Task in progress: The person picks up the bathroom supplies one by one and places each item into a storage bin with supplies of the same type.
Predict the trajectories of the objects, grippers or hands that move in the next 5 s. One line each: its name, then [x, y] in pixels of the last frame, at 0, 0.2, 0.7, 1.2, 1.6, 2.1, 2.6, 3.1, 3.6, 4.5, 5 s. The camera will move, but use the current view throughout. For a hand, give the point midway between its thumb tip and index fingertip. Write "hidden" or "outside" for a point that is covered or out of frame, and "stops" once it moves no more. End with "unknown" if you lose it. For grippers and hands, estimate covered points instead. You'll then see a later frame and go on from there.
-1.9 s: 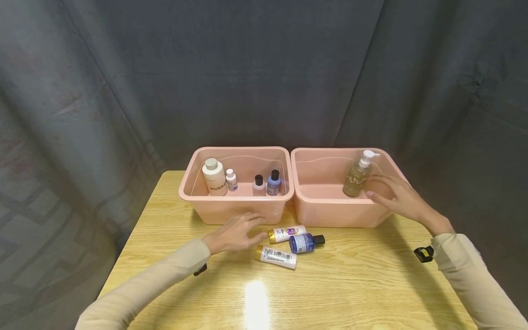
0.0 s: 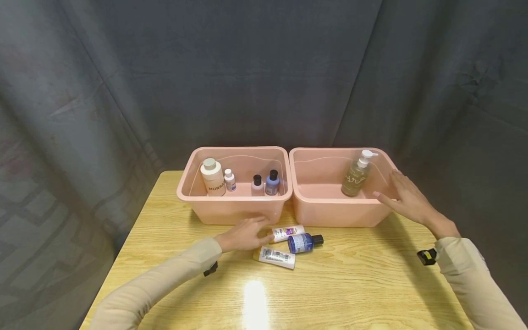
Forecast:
white tube with gold cap and purple label: [285, 234] [285, 234] [285, 234] [285, 234] [286, 234] [285, 233] [286, 234] [286, 232] [287, 229] [289, 227] [294, 223]
left hand: [277, 232] [278, 232] [278, 235] [278, 240] [278, 241] [278, 240] [279, 239] [279, 237] [281, 231] [283, 227] [286, 224]

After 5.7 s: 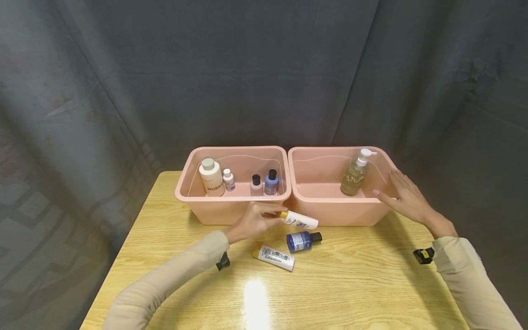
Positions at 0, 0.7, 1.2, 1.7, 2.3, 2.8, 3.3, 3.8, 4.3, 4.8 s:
white tube with gold cap and purple label: [299, 219] [304, 215] [306, 205] [309, 198] [313, 189] [313, 180] [309, 172] [311, 165] [311, 159] [310, 159]
left hand: [289, 218] [291, 212] [291, 200] [294, 193] [298, 184] [298, 175] [297, 167] [298, 159] [299, 154] [299, 153]

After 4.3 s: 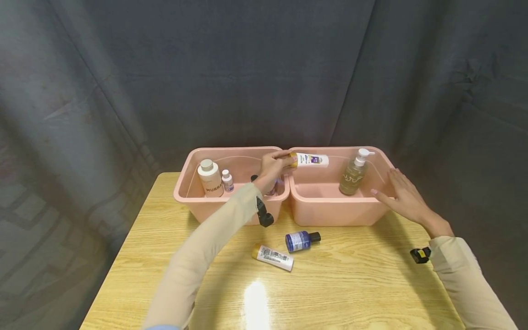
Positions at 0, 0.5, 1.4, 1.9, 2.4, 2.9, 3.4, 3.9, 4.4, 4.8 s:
white tube with gold cap and purple label: [309, 159] [309, 159] [305, 160] [305, 161] [305, 164] [301, 167] [299, 192] stops

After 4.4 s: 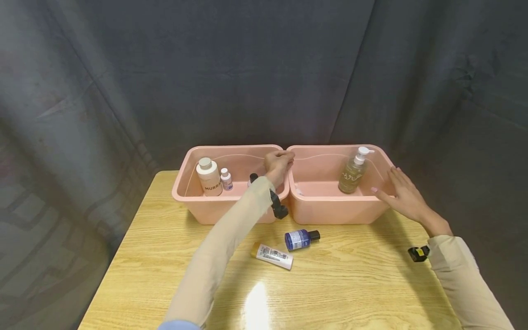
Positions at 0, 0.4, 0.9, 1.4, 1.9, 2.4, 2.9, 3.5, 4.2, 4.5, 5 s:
left hand: [297, 154] [297, 153] [296, 154] [295, 153] [296, 156] [298, 158] [299, 162] [303, 167] [310, 180] [312, 187] [315, 196]

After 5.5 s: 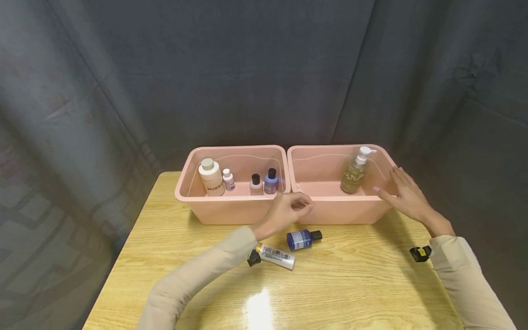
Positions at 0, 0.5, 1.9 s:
left hand: [317, 208] [312, 212] [307, 227]

